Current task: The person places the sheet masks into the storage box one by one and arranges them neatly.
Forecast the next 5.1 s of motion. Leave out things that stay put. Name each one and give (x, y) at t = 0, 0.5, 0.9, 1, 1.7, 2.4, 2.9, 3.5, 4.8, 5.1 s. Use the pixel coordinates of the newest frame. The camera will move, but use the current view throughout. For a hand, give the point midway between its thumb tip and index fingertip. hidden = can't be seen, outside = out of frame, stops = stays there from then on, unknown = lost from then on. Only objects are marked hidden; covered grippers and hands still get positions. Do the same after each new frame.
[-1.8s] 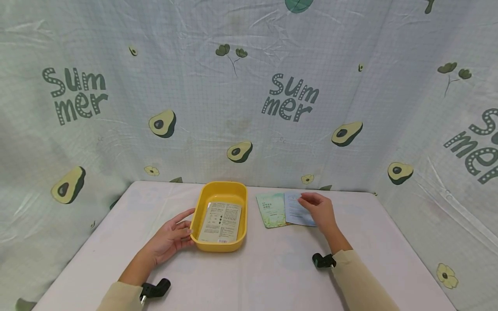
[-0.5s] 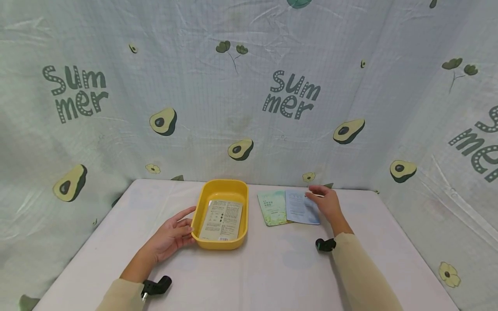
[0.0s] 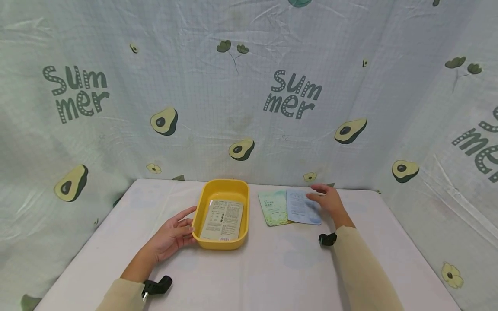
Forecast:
right hand: (306, 191) (303, 193) (302, 194) (302, 195) (302, 196) (302, 197) stops

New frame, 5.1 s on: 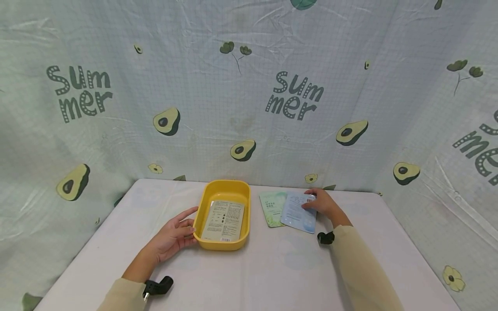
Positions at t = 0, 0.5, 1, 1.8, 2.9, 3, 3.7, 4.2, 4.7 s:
light blue sheet mask packet: (299, 213) (299, 212) (299, 212) (298, 213) (292, 222) (291, 222) (286, 228) (281, 231) (275, 232)
right hand: (301, 201) (301, 200) (301, 199) (300, 198) (293, 206) (292, 206) (287, 210) (282, 212) (275, 211)

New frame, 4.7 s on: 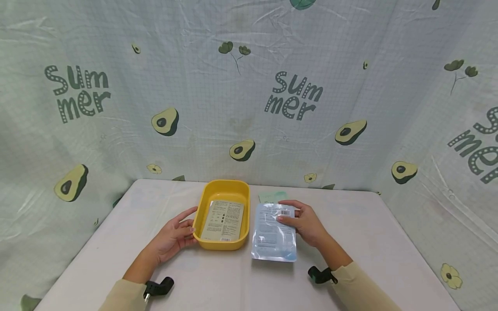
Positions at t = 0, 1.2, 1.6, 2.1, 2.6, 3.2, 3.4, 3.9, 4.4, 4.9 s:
light blue sheet mask packet: (275, 232) (253, 227) (248, 223) (242, 217) (236, 215) (228, 211) (228, 210) (224, 209) (222, 214) (222, 216)
right hand: (275, 211) (255, 206) (250, 202) (246, 196) (240, 194) (232, 191) (230, 190) (224, 190) (222, 196) (225, 198)

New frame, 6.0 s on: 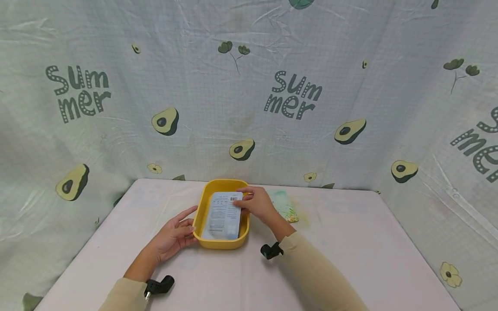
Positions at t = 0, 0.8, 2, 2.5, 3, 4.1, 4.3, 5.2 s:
right hand: (231, 197) (234, 199) (243, 197) (251, 195) (259, 194) (275, 192) stops

